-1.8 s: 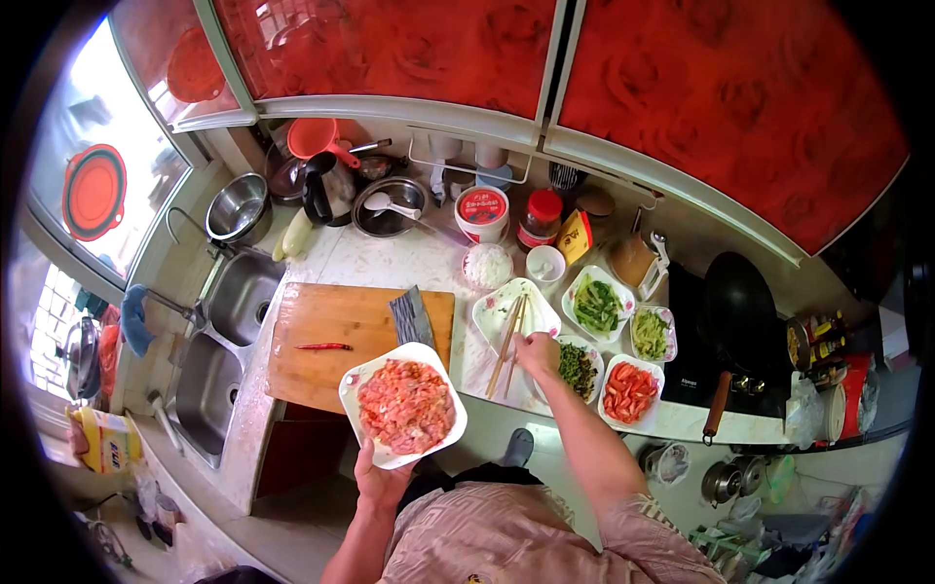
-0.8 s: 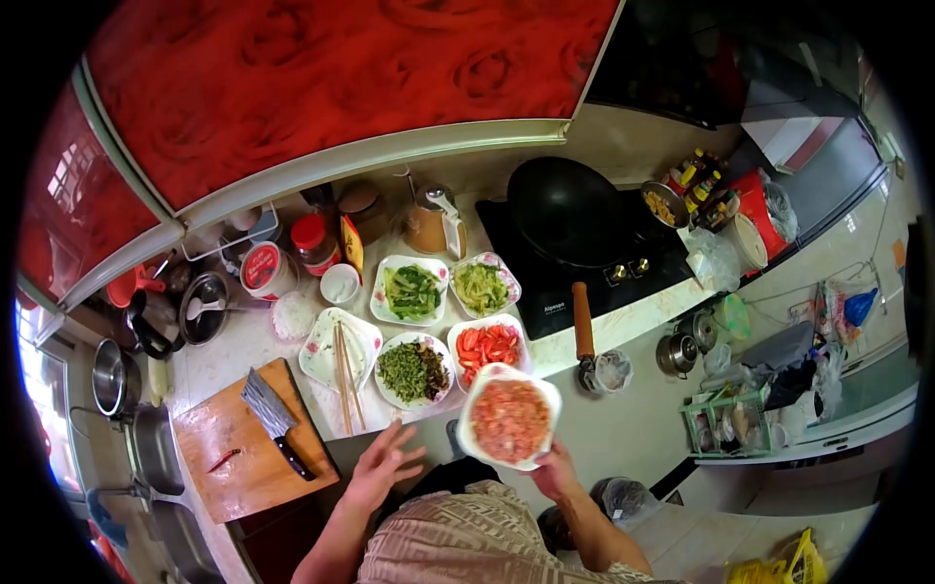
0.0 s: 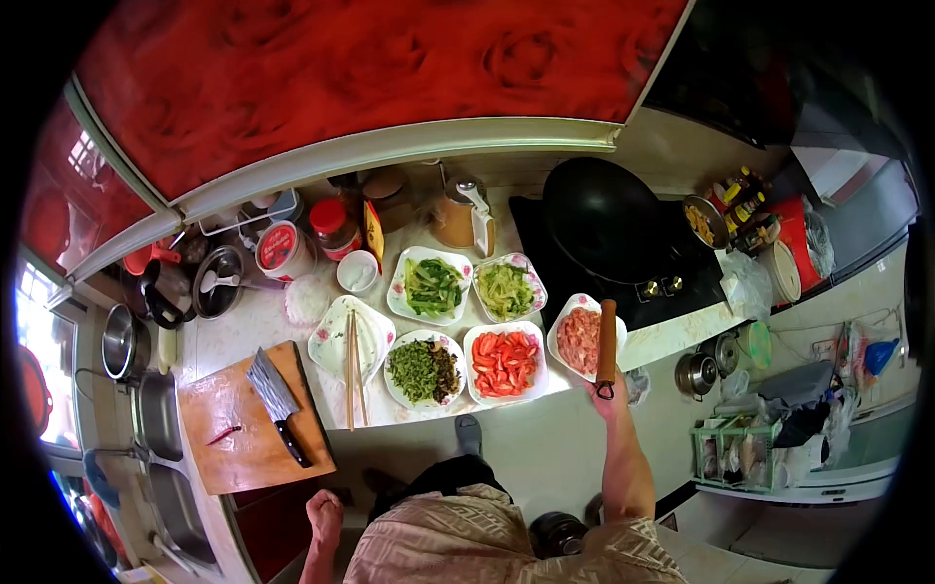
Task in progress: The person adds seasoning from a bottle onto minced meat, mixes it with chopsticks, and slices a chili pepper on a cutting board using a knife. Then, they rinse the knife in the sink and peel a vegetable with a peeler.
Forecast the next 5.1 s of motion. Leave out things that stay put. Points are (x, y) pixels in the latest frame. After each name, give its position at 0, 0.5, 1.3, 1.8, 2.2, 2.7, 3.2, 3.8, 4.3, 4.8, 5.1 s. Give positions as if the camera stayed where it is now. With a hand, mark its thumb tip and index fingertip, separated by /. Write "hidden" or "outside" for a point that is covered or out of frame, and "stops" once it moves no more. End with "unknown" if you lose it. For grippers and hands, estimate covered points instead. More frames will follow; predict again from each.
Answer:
cleaver with dark handle: (276, 397) (276, 397) (276, 397) (280, 393) (281, 377) (279, 380) (270, 397) (244, 427) (249, 438) (257, 427) (250, 437)
red chili pepper: (225, 435) (225, 435) (225, 435) (252, 418) (267, 404) (247, 413) (245, 431) (238, 434) stops
left hand: (332, 505)/(336, 505) (347, 515)/(349, 510) (223, 466)/(216, 455) (237, 426)/(236, 424) (250, 417)/(240, 396) (180, 476)/(165, 467) (229, 437)/(232, 427) (233, 449)/(232, 436) stops
right hand: (606, 366)/(602, 355) (615, 366)/(602, 363) (285, 463)/(284, 438) (277, 429)/(279, 411) (288, 423)/(290, 405) (284, 424)/(289, 406) (279, 431)/(281, 416) (246, 442)/(255, 439) (255, 448)/(260, 443) (263, 436)/(271, 434) (256, 443)/(264, 441)

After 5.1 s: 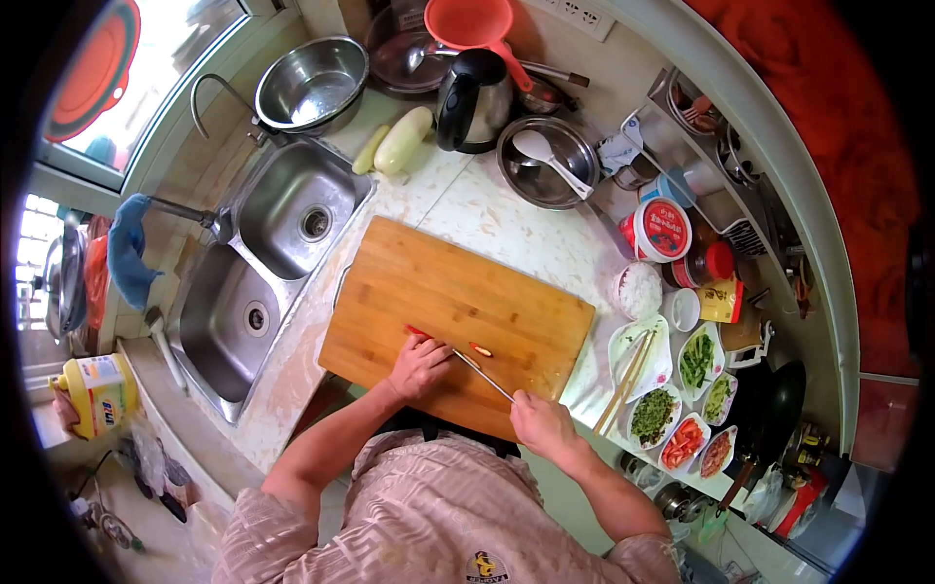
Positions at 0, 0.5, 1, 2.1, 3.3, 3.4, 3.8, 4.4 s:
cleaver with dark handle: (485, 375) (478, 372) (473, 370) (473, 363) (459, 370) (462, 369) (456, 370) (454, 371)
left hand: (444, 371)/(452, 359) (441, 373)/(451, 358) (437, 364)/(447, 353) (428, 365)/(437, 352) stops
right hand: (517, 406)/(524, 406) (508, 403)/(516, 402) (503, 399)/(512, 399) (500, 396)/(508, 397) (490, 400)/(498, 400) stops

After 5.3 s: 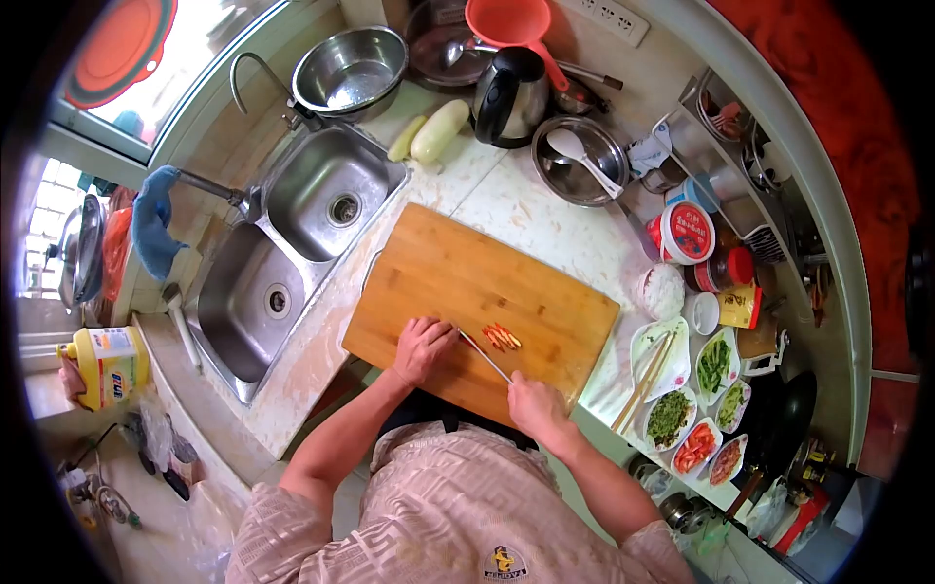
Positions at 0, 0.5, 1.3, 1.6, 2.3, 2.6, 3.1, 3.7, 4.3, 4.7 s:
cleaver with dark handle: (486, 356) (488, 354) (485, 352) (492, 345) (486, 343) (485, 344) (472, 352) (469, 352) (466, 352) (521, 345)
red chili pepper: (462, 336) (465, 339) (466, 337) (466, 343) (460, 342) (457, 342) (461, 340) (455, 346) (469, 339) (491, 335)
left hand: (449, 343)/(455, 333) (447, 351)/(457, 340) (448, 352)/(459, 338) (447, 355)/(459, 339) (446, 356)/(458, 342) (443, 350)/(452, 337) (443, 352)/(452, 340) (440, 356)/(448, 341) (439, 355)/(449, 341) (468, 350)/(482, 340)
right hand: (512, 388)/(520, 388) (514, 386)/(522, 388) (512, 382)/(521, 384) (513, 380)/(524, 383) (511, 373)/(520, 378) (506, 378)/(517, 384) (495, 384)/(506, 388) (493, 384)/(505, 389) (491, 385)/(502, 389) (535, 384)/(542, 390)

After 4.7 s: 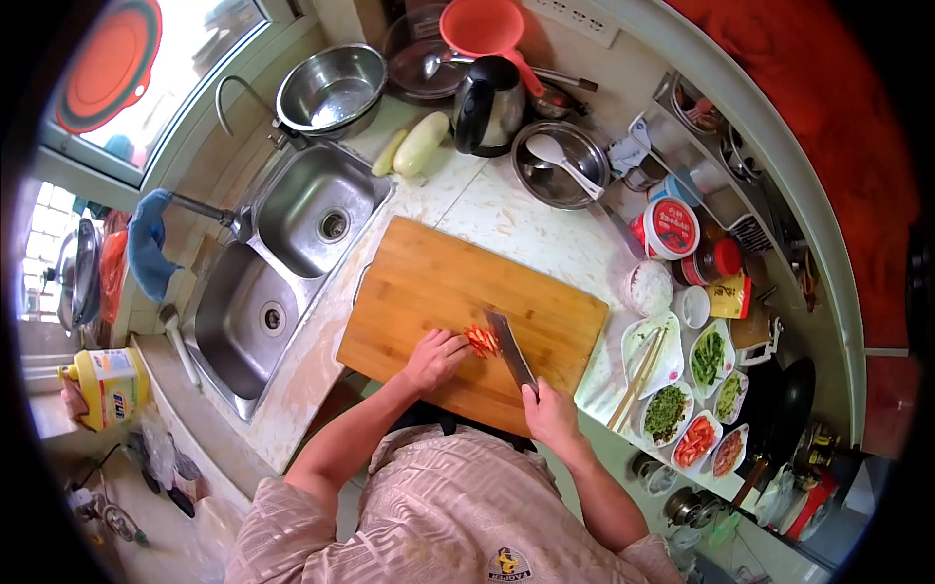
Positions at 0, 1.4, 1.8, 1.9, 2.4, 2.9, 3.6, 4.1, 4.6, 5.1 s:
cleaver with dark handle: (510, 349) (516, 346) (537, 340) (523, 345) (540, 339) (529, 341) (273, 306) (203, 306) (234, 287) (447, 305)
red chili pepper: (481, 342) (514, 323) (516, 320) (534, 312) stops
left hand: (458, 358)/(471, 347) (490, 339)/(500, 330) (495, 331)/(503, 324) (480, 322)/(485, 314) (413, 359)/(417, 341) (314, 310)/(297, 293) (200, 274)/(208, 269) (188, 345)/(189, 340) (222, 330)/(223, 327) (256, 222)/(261, 223)
right hand: (525, 387)/(533, 393) (528, 384)/(537, 388) (537, 376)/(543, 382) (530, 380)/(537, 389) (543, 375)/(550, 385) (538, 383)/(540, 394) (301, 326)/(307, 331) (218, 311)/(221, 309) (275, 309)/(269, 294) (452, 361)/(463, 336)

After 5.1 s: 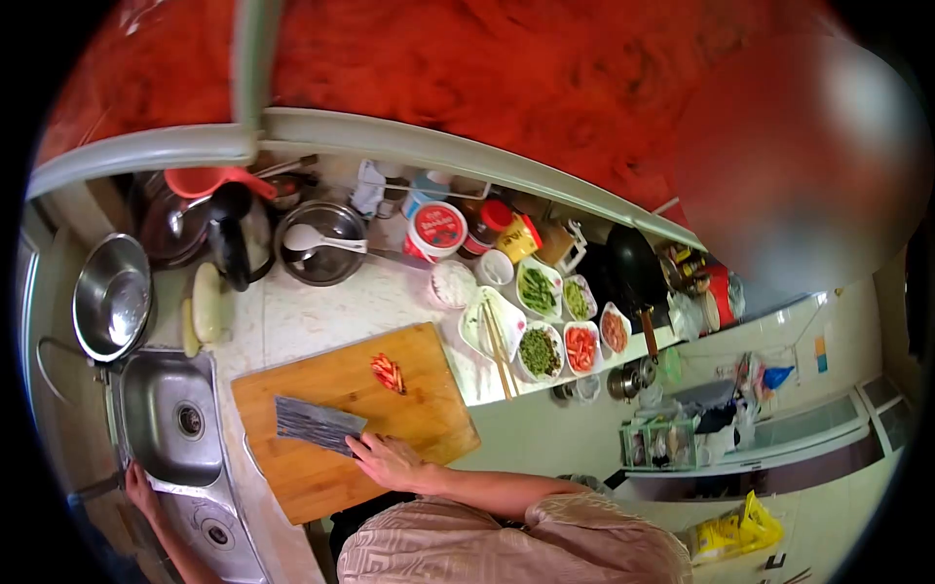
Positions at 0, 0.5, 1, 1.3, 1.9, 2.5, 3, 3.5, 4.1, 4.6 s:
cleaver with dark handle: (321, 426) (332, 422) (336, 422) (345, 420) (342, 419) (336, 401) stops
slender pale yellow vegetable: (188, 327) (188, 327) (188, 327) (183, 325) (165, 499) (222, 565) (220, 580) outside outside outside
left hand: (133, 463)/(136, 460) (212, 546)/(208, 550) (189, 366)/(176, 351) (190, 346)/(173, 331) (177, 520)/(165, 478) (226, 566)/(237, 567) outside/(228, 570) outside outside outside
right hand: (361, 462)/(351, 438) (368, 454)/(358, 430) (374, 453)/(364, 424) (385, 451)/(377, 427) (386, 452)/(370, 429) (345, 501)/(322, 488) outside outside outside unknown

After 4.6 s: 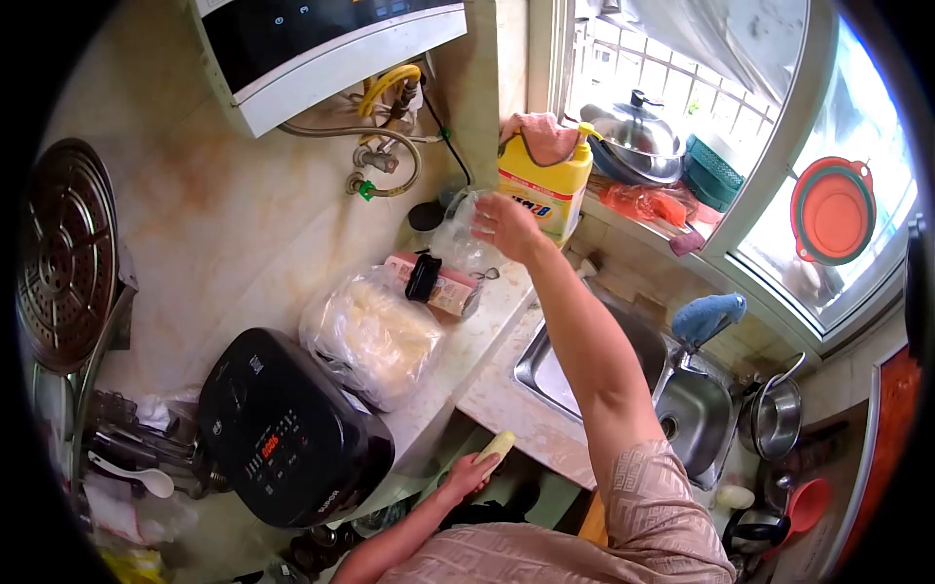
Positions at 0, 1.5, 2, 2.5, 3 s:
slender pale yellow vegetable: (494, 450) (540, 420) (626, 402) (610, 398) (604, 399)
small metal peeler: (485, 274) (603, 444) (649, 425) (647, 409) (636, 412)
left hand: (499, 455)/(494, 469) (529, 417)/(546, 423) (616, 388)/(640, 405) (605, 380)/(618, 400) (598, 381)/(609, 402)
right hand: (491, 195)/(478, 199) (614, 424)/(603, 438) (646, 433)/(647, 426) (645, 414)/(644, 414) (634, 416)/(634, 413)

